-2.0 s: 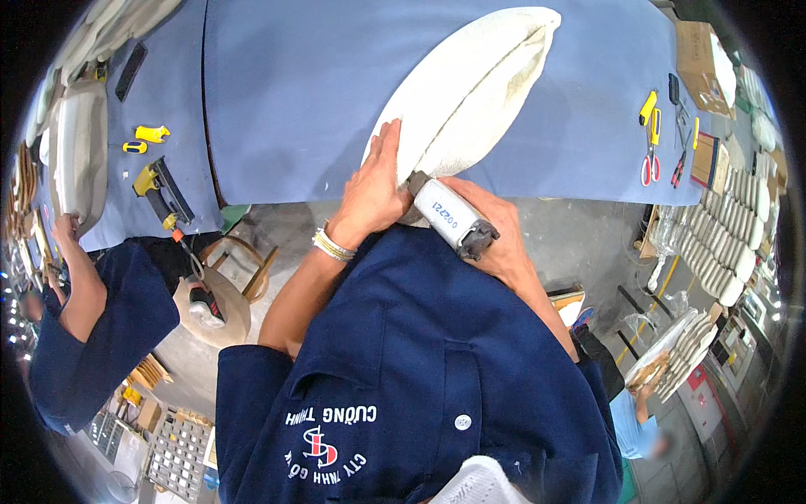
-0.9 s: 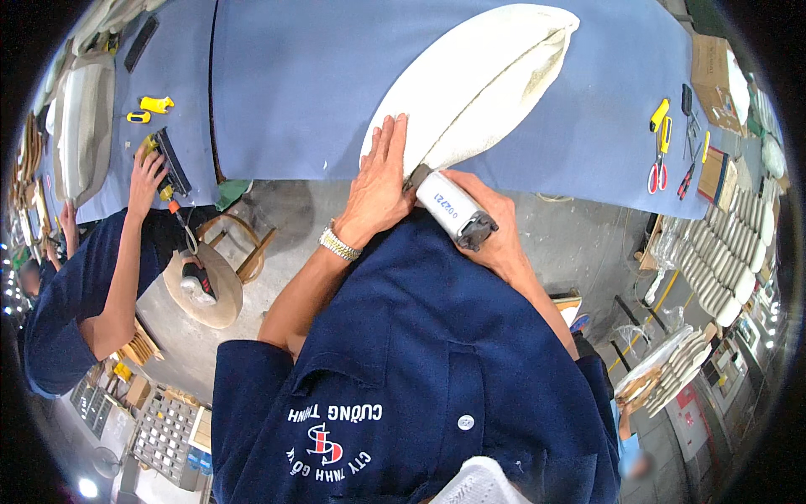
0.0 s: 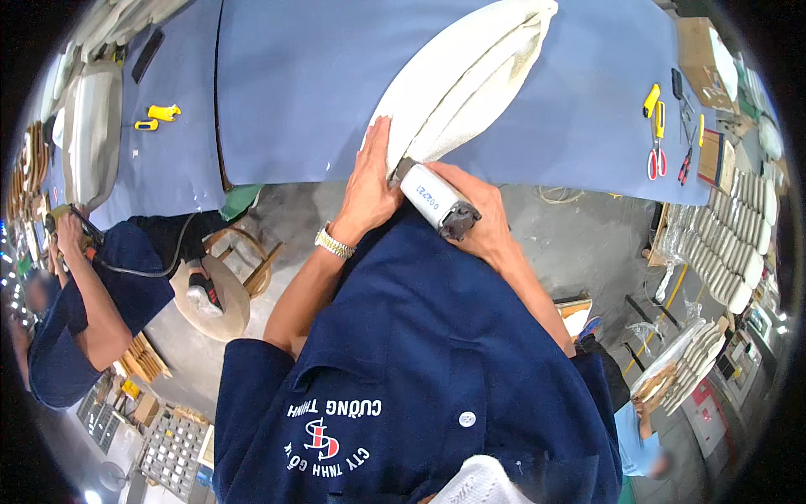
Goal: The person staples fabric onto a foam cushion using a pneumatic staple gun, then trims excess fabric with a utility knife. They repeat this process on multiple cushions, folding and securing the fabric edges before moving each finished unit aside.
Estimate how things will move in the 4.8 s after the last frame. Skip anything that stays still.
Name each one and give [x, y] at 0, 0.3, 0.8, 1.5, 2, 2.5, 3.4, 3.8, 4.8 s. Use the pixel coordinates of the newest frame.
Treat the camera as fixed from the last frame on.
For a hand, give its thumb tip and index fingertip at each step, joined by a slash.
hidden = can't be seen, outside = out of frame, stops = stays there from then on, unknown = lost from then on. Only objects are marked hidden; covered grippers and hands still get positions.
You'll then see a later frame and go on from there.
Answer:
cream fabric-covered cushion: [460, 83] [464, 81] [462, 83] [462, 103] [472, 63] [588, 66] [597, 24] [636, 61] [546, 52]
silver pneumatic staple gun: [436, 199] [444, 196] [531, 169] [608, 121] stops
left hand: [406, 178]/[383, 118] [417, 177]/[393, 117] [412, 183]/[394, 128] [399, 192]/[389, 190] [383, 201]/[340, 185] [543, 149]/[563, 106] [576, 82]/[542, 39] [678, 75]/outside [608, 60]/[586, 44]
right hand: [429, 215]/[432, 167] [435, 215]/[438, 167] [521, 185]/[526, 146] [532, 51]/[531, 39] [568, 26]/[551, 26] [627, 30]/[596, 9] [610, 6]/outside [648, 23]/[614, 3] [562, 61]/[516, 63]

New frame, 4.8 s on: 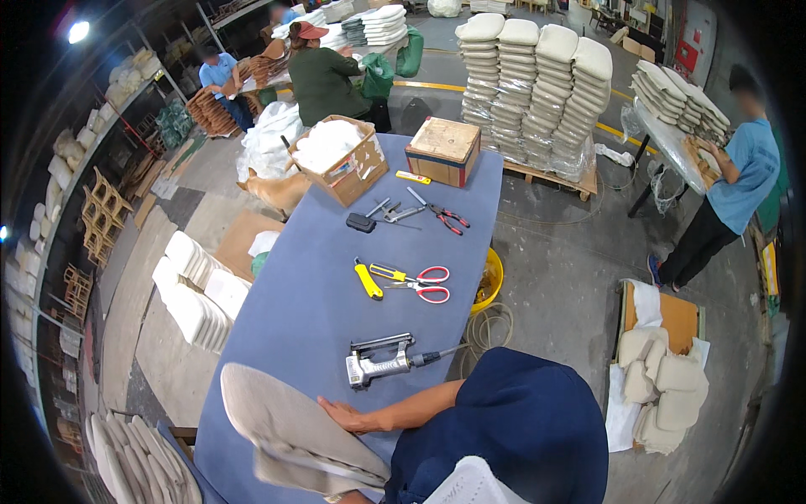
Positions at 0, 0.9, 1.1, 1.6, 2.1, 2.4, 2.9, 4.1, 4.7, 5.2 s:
cream fabric-covered cushion: [296, 431] [342, 439] [344, 427] [342, 429] [325, 431] [323, 430] [327, 425] [311, 449] stops
yellow utility knife: [368, 280] [368, 280] [364, 269] [335, 303] [303, 385] [304, 393] [317, 381] [318, 470] [318, 494] [338, 480]
red and black pliers: [447, 218] [447, 218] [447, 218] [447, 218] [447, 218] [447, 218] [452, 212] [338, 445] [336, 480] [363, 463]
left hand: [280, 429]/[283, 416] [315, 439]/[304, 442] [309, 440]/[296, 439] [277, 408]/[264, 402] [296, 383]/[296, 374] [304, 383]/[306, 378] [322, 377]/[321, 372] [321, 465]/[318, 446] [322, 486]/[318, 466] [336, 471]/[345, 452]
right hand: [317, 398]/[324, 416] [333, 397]/[328, 388] [364, 300]/[362, 283] [340, 302]/[334, 296] [306, 388]/[293, 368] [367, 322]/[360, 303] [458, 227]/[467, 209] [362, 444]/[341, 423] [358, 479]/[331, 455] [373, 471]/[358, 447]

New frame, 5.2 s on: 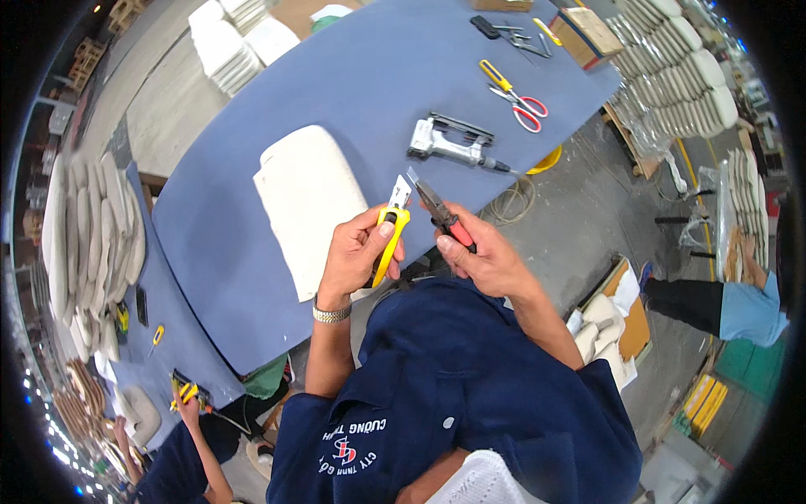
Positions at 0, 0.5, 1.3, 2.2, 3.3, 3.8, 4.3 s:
cream fabric-covered cushion: [312, 208] [312, 208] [312, 208] [312, 208] [350, 178] [364, 169] [356, 166]
yellow utility knife: [390, 233] [492, 164] [521, 124] [376, 182] [403, 132] [432, 100] [397, 100]
red and black pliers: [445, 217] [585, 195] [566, 118] [511, 90] stops
left hand: [389, 221]/[402, 205] [499, 153]/[497, 153] [529, 114]/[513, 117] [367, 179]/[370, 174] [369, 167]/[334, 170] [360, 95]/[340, 80] [348, 86]/[334, 85]
right hand: [439, 238]/[430, 201] [574, 200]/[577, 191] [561, 123]/[561, 123] [383, 175]/[373, 170] [396, 114]/[391, 98] [416, 84]/[396, 81] [388, 79]/[382, 79]

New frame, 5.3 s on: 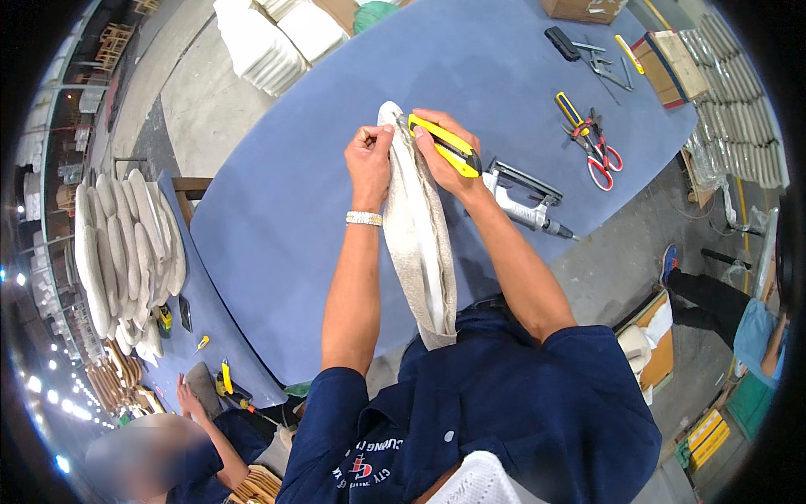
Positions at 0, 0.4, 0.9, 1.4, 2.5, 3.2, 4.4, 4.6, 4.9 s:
cream fabric-covered cushion: [417, 227] [419, 227] [419, 229] [419, 230] [412, 230] [410, 227] [399, 235] stops
yellow utility knife: [443, 145] [443, 146] [439, 157] [446, 163] [462, 226] [468, 210] [451, 227] [453, 223] [449, 219]
left hand: [389, 126]/[390, 134] [389, 125]/[390, 133] [389, 125]/[388, 135] [387, 124]/[387, 135] [387, 127]/[382, 142] [372, 129]/[371, 140] [405, 135]/[398, 148] [397, 141]/[393, 155] [375, 162]/[377, 172]
right hand: [419, 129]/[418, 113] [419, 133]/[415, 118] [417, 142]/[414, 124] [423, 152]/[419, 134] [438, 214]/[436, 193] [439, 196]/[435, 176] [425, 216]/[424, 198] [428, 209]/[427, 195] [425, 207]/[422, 191]

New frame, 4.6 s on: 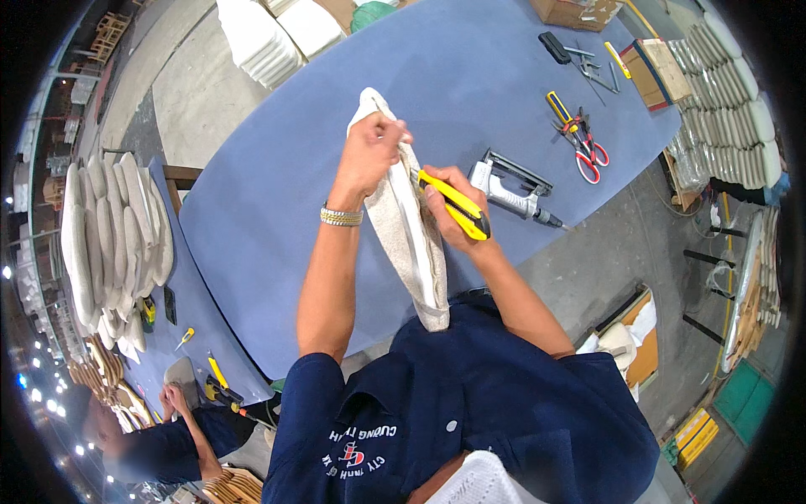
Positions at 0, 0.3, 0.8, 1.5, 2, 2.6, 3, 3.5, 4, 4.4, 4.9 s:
yellow utility knife: [453, 203] [450, 199] [438, 164] [439, 183] [449, 196] [449, 205] [448, 213] [466, 267] [466, 264] [467, 258] [472, 271]
strip of cream fabric: hidden hidden hidden hidden hidden hidden hidden [374, 172] [380, 193] [390, 194] [396, 201]
left hand: [403, 124]/[398, 137] [378, 144]/[379, 154] [375, 132]/[371, 140] [372, 147]/[370, 159] [397, 167]/[382, 196] [393, 154]/[393, 158] [379, 153]/[384, 157] [383, 160]/[387, 170] [414, 201]/[393, 208] [426, 201]/[412, 208] [406, 190]/[410, 206]
right hand: [429, 189]/[429, 176] [427, 187]/[424, 172] [414, 152]/[412, 133] [417, 172]/[413, 157] [427, 183]/[425, 166] [428, 191]/[426, 173] [425, 201]/[425, 182] [441, 255]/[443, 238] [441, 252]/[441, 232] [442, 247]/[443, 230] [451, 257]/[453, 239]

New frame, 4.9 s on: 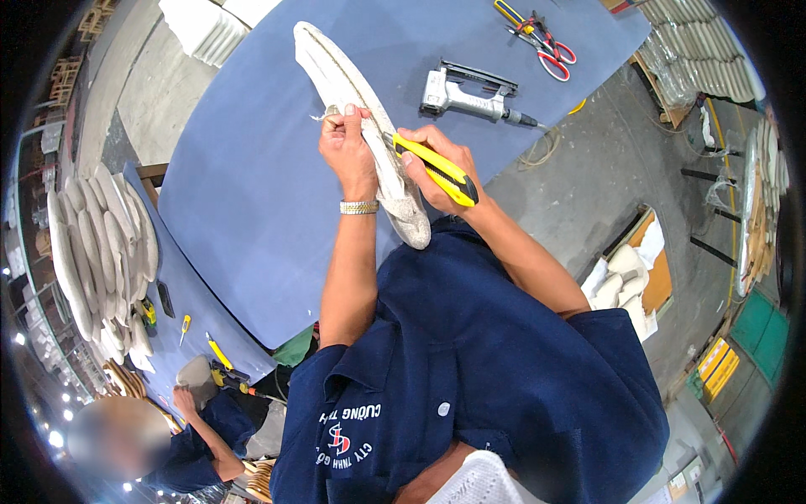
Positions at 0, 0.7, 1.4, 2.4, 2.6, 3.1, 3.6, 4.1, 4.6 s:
cream fabric-covered cushion: [365, 132] [360, 129] [348, 136] [373, 129] [374, 131] [317, 160] stops
yellow utility knife: [435, 169] [454, 207] [441, 219] [472, 230] [476, 241] [458, 249] [488, 101] [505, 60] [505, 60]
strip of cream fabric: [343, 118] [318, 133] [341, 155] [368, 153] [368, 153] [290, 143] [286, 209] [426, 186] [562, 156]
left hand: [350, 105]/[358, 120] [334, 133]/[342, 149] [388, 160]/[372, 166] [369, 150]/[370, 155] [368, 149]/[367, 156] [305, 153]/[304, 158] [304, 209]/[305, 215] [424, 195]/[418, 190] [564, 165]/[562, 156]
right hand: [406, 157]/[405, 139] [425, 194]/[422, 172] [413, 209]/[407, 185] [444, 217]/[441, 199] [449, 227]/[446, 209] [425, 240]/[417, 219] [467, 109]/[485, 117] [440, 171]/[426, 167] [546, 171]/[541, 154]

